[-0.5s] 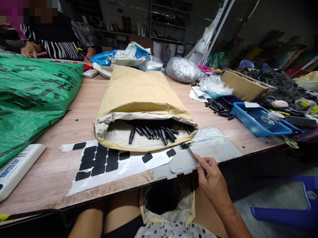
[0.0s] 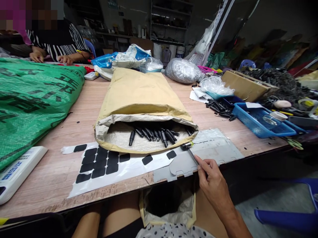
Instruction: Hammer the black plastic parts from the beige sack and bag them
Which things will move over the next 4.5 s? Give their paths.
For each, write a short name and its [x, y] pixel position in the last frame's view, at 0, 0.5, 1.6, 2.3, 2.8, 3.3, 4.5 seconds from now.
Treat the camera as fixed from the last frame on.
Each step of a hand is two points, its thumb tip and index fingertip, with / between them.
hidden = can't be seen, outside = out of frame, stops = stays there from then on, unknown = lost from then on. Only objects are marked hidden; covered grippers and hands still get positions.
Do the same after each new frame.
small hammer with black handle: [195, 159] [196, 161] [191, 167] [183, 168] [198, 162] stops
black plastic tube part: [132, 138] [132, 138] [132, 138] [132, 138] [132, 138] [132, 138] [153, 144]
right hand: [201, 167]/[195, 155] [200, 171]/[196, 157] [200, 184]/[194, 166] [191, 187]/[186, 168] [203, 175]/[198, 161] stops

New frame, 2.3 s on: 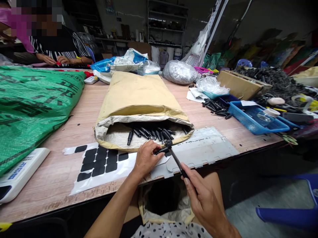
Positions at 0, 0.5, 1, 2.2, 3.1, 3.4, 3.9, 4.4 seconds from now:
small hammer with black handle: [179, 164] [193, 159] [192, 158] [193, 159] [184, 165] [178, 166] [194, 153] [193, 152]
black plastic tube part: [130, 138] [130, 138] [130, 138] [149, 142] [164, 151] [163, 150] [164, 149] [166, 149]
left hand: [161, 153]/[161, 151] [163, 151]/[162, 151] [164, 152]/[162, 156] [152, 143]/[151, 141] [168, 152]/[166, 150] [167, 152]/[164, 152] [167, 149]/[167, 150] [167, 148]/[167, 152]
right hand: [186, 182]/[181, 164] [198, 171]/[194, 157] [198, 170]/[194, 157] [198, 170]/[194, 157] [193, 181]/[186, 163] [188, 183]/[181, 166] [200, 164]/[196, 153] [199, 165]/[195, 153]

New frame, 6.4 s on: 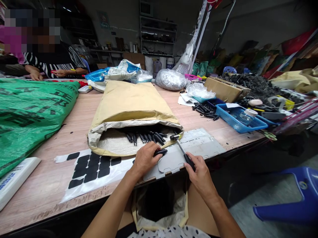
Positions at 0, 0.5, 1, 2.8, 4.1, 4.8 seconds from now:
small hammer with black handle: [184, 153] [177, 160] [174, 159] [184, 153] [184, 153] [175, 161]
black plastic tube part: hidden hidden hidden [158, 138] [158, 151] [157, 151]
left hand: [160, 154]/[161, 152] [158, 154]/[158, 151] [159, 154]/[159, 152] [161, 213]/[162, 208] [159, 153]/[160, 150] [159, 153]/[160, 150]
right hand: [188, 163]/[186, 153] [181, 166]/[175, 153] [178, 166]/[172, 153] [183, 151]/[179, 142] [181, 150]/[179, 143] [179, 163]/[172, 152]

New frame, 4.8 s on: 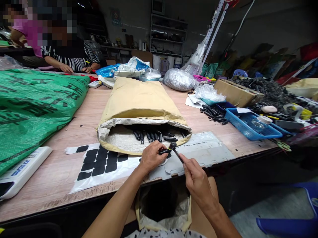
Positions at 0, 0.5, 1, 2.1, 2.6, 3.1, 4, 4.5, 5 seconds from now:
small hammer with black handle: [183, 163] [182, 160] [190, 157] [191, 156] [193, 154] [191, 152] [181, 164] [191, 151] [193, 153]
black plastic tube part: [170, 139] [170, 139] [170, 139] [170, 139] [171, 136] [165, 152] [163, 152] [165, 150] [169, 153]
left hand: [166, 154]/[167, 150] [166, 154]/[166, 151] [164, 156]/[166, 151] [176, 215]/[178, 211] [171, 139]/[170, 138] [167, 154]/[167, 152] [165, 154]/[166, 152] [165, 152]/[165, 151] [166, 154]/[168, 154]
right hand: [187, 165]/[180, 154] [186, 163]/[179, 152] [189, 155]/[184, 147] [189, 153]/[185, 144] [191, 152]/[187, 143] [191, 152]/[187, 143] [185, 167]/[177, 155] [191, 149]/[185, 142] [172, 154]/[171, 154]

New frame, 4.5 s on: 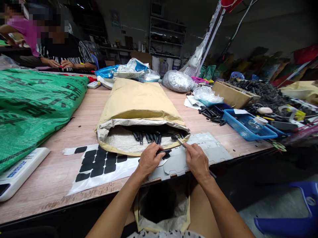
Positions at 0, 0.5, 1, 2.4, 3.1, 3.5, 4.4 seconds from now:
small hammer with black handle: [190, 152] [192, 154] [192, 154] [190, 154] [190, 153] [190, 153] [182, 162]
black plastic tube part: [160, 139] [160, 139] [160, 139] [160, 139] [160, 138] [165, 151] [164, 151]
left hand: [164, 153]/[164, 152] [164, 155]/[166, 155] [163, 155]/[166, 156] [164, 205]/[167, 195] [161, 140]/[159, 140] [167, 153]/[166, 151] [166, 153]/[164, 153]
right hand: [190, 150]/[184, 143] [171, 155]/[169, 154] [171, 155]/[171, 157] [184, 148]/[183, 145] [183, 148]/[183, 145] [185, 148]/[183, 143] [182, 161]/[174, 150]

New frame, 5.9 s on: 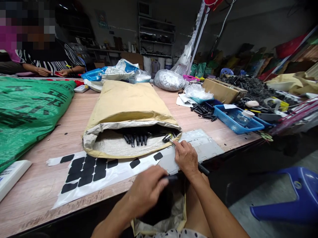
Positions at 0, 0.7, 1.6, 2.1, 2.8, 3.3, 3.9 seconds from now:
small hammer with black handle: [184, 153] [185, 153] [184, 154] [179, 156] [176, 156] [182, 153] [184, 153]
black plastic tube part: hidden [164, 138] [155, 148] [155, 148] [155, 148] [156, 148] [160, 157]
left hand: [167, 180]/[168, 181] [163, 144]/[165, 140] [156, 151]/[157, 145] [156, 150]/[157, 146] [156, 150]/[157, 147] [155, 147]/[157, 149] [160, 158]/[161, 159]
right hand: [177, 148]/[174, 142] [177, 148]/[174, 142] [177, 148]/[174, 142] [176, 152]/[170, 144] [173, 150]/[168, 143] [177, 147]/[173, 141] [176, 146]/[172, 141]

